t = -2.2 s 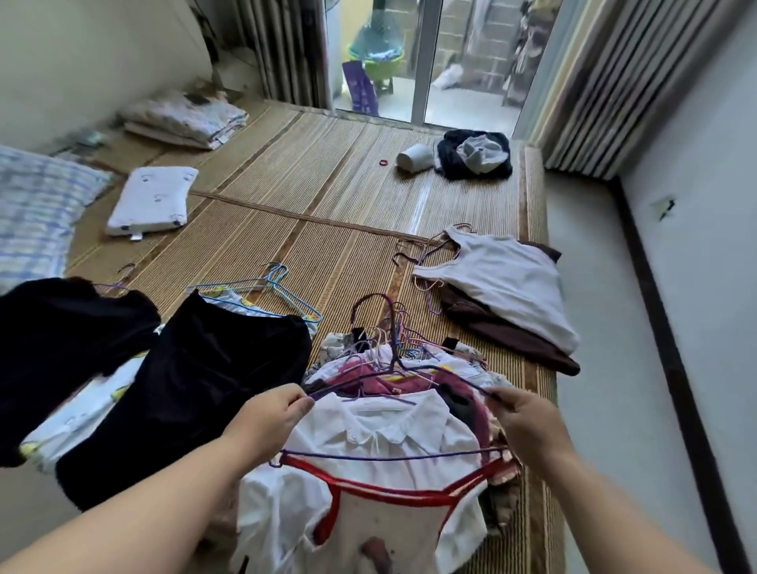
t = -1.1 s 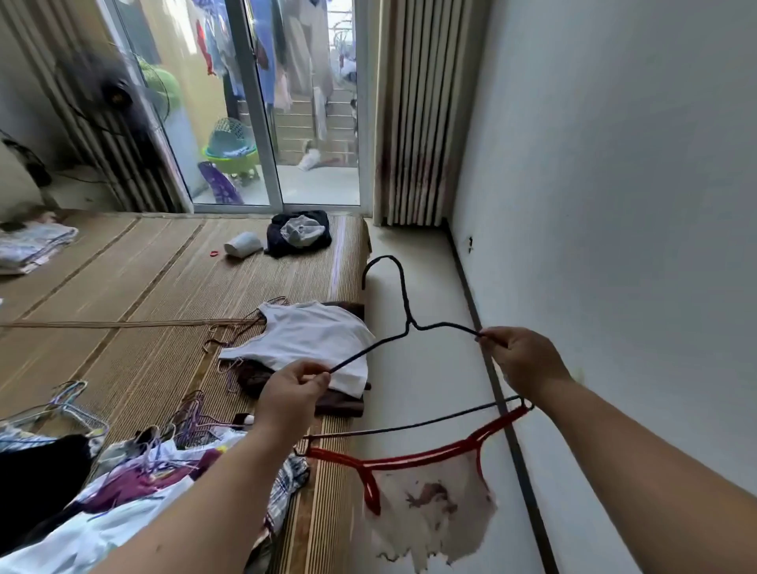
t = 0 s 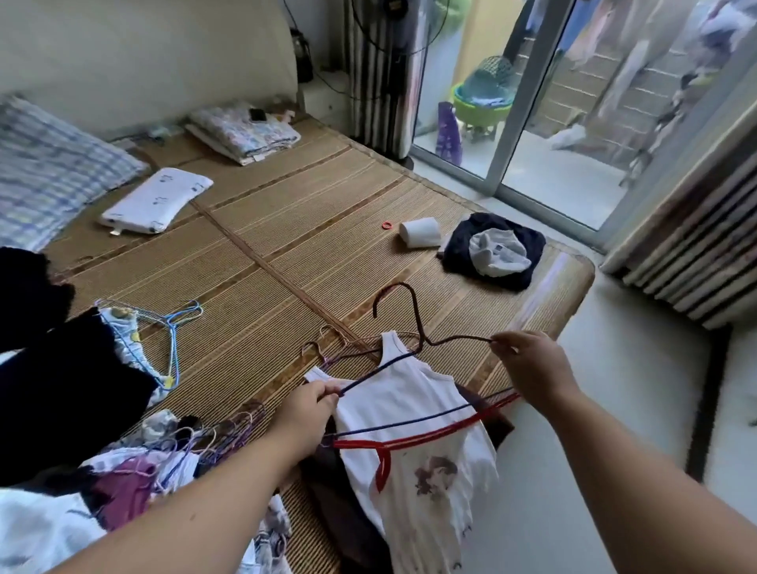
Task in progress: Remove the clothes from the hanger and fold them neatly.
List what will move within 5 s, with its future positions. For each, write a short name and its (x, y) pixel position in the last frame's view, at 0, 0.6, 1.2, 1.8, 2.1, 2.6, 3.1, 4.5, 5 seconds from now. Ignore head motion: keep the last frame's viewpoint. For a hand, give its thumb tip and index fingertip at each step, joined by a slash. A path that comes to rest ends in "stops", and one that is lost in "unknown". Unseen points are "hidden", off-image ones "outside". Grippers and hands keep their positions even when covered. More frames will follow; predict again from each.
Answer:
white camisole with red trim on hanger: (432, 485) (394, 404) (379, 413) (374, 436) stops
white collared shirt on hanger: (41, 530) (41, 530) (41, 530) (41, 530) (41, 530) outside outside hidden hidden
left hand: (333, 391)/(346, 391) (306, 372)/(313, 373) (327, 380)/(307, 361) outside/(81, 551) outside outside outside unknown
right hand: (491, 341)/(490, 336) (404, 320)/(406, 328) (357, 374)/(350, 358) (150, 527)/(151, 490) (95, 569)/(116, 554) (114, 547)/(120, 537) (15, 572)/outside unknown

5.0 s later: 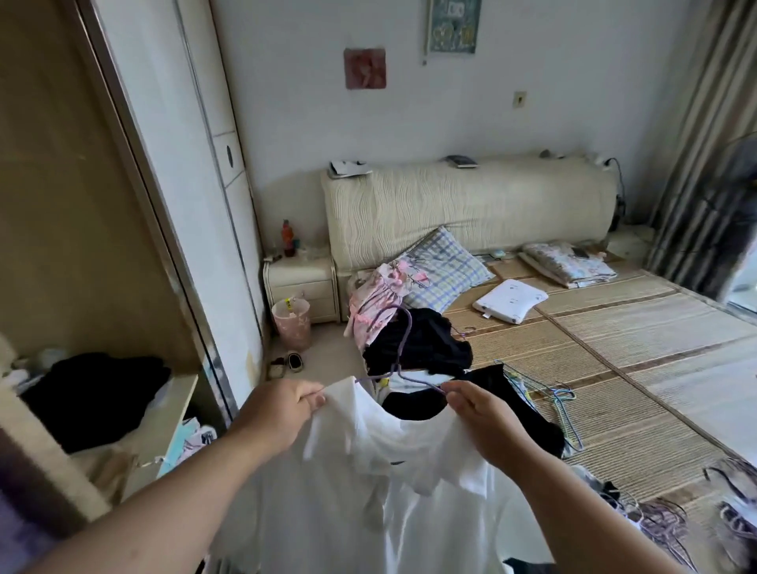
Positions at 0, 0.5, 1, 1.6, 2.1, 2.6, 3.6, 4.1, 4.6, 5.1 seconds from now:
white collared shirt on hanger: (378, 515) (361, 375) (334, 328) (375, 324) (408, 357) (407, 370) (426, 363) stops
left hand: (323, 389)/(329, 390) (317, 270)/(321, 270) (316, 247)/(320, 250) (371, 253)/(374, 256) (422, 283)/(424, 287) (433, 304)/(439, 299) (410, 325)/(430, 328) (463, 423)/(490, 430) (538, 473)/(559, 476) (552, 501)/(568, 495)
right hand: (447, 394)/(436, 387) (413, 287)/(406, 282) (381, 272)/(379, 269) (415, 285)/(411, 283) (450, 320)/(447, 314) (450, 335)/(459, 335) (404, 359)/(427, 365) (487, 493)/(522, 503) (595, 555)/(645, 558) outside

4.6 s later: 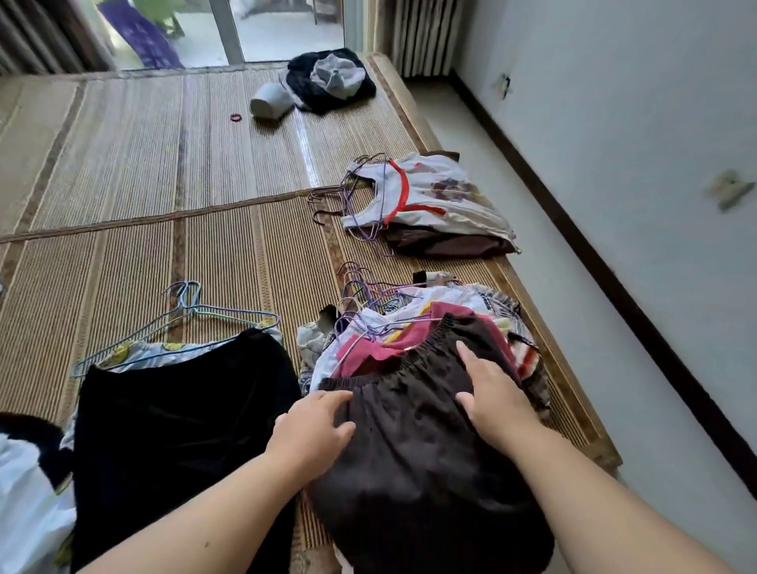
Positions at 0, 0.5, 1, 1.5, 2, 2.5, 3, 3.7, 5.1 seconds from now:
dark brown skirt on hanger: (420, 462) (412, 422) (422, 426) outside hidden hidden hidden outside hidden
left hand: (354, 418)/(353, 385) (342, 388)/(331, 363) (332, 386)/(328, 382) outside unknown
right hand: (456, 392)/(458, 340) (453, 332)/(440, 308) (473, 348)/(461, 339) (580, 447)/(542, 439) unknown

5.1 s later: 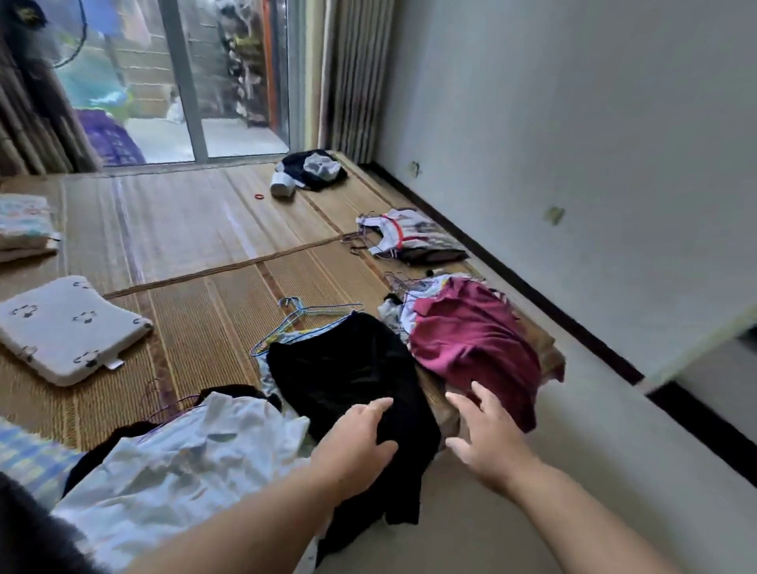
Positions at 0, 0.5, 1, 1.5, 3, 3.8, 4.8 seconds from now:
magenta collared shirt on hanger: (473, 343) (473, 343) (473, 343) (473, 343) (514, 263) (636, 203) (552, 161)
left hand: (394, 438)/(393, 390) (546, 396)/(542, 363) (516, 287)/(512, 274) (474, 270)/(461, 261) (479, 244)/(473, 243) (625, 163)/(624, 164) (526, 135)/(525, 137)
right hand: (446, 436)/(446, 388) (603, 413)/(597, 379) (548, 291)/(540, 278) (500, 267)/(488, 256) (536, 217)/(534, 209) (652, 171)/(646, 167) (558, 126)/(559, 121)

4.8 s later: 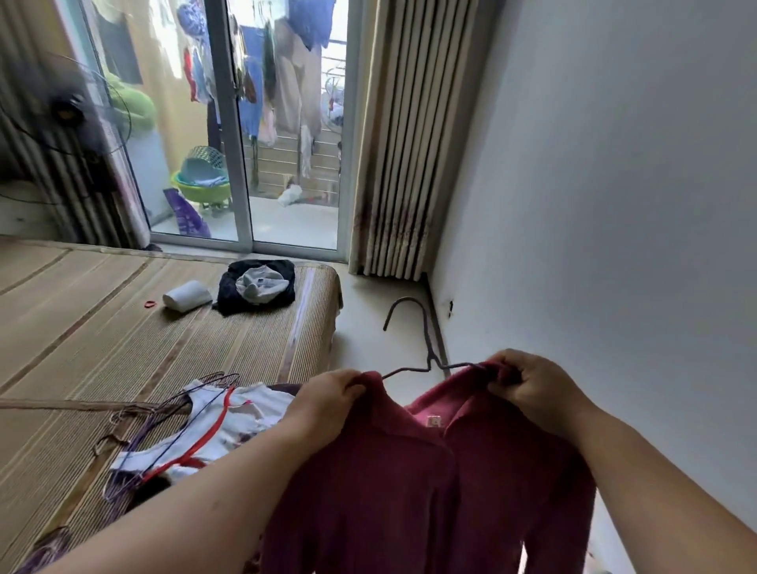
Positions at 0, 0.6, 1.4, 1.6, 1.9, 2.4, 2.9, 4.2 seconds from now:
magenta collared shirt on hanger: (426, 497) (370, 319) (280, 317) (270, 324) (255, 347) (248, 350) (224, 386) (224, 386)
left hand: (362, 384)/(371, 383) (321, 264)/(322, 268) (222, 280)/(220, 277) (207, 292)/(204, 290) (199, 315)/(197, 315) (202, 312)/(184, 314) (208, 302)/(181, 304) outside
right hand: (485, 388)/(478, 378) (388, 245)/(381, 234) (263, 247)/(260, 245) (240, 259)/(235, 259) (224, 285)/(211, 289) (217, 296)/(197, 296) (207, 299)/(186, 306) outside

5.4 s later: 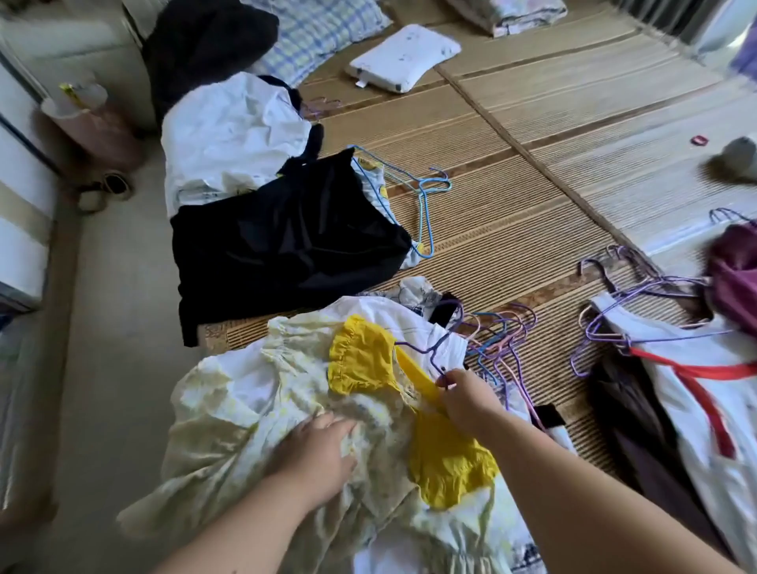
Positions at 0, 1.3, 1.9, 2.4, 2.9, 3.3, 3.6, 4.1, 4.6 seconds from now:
pale dress with yellow collar on hanger: (337, 444) outside outside outside outside outside outside outside outside

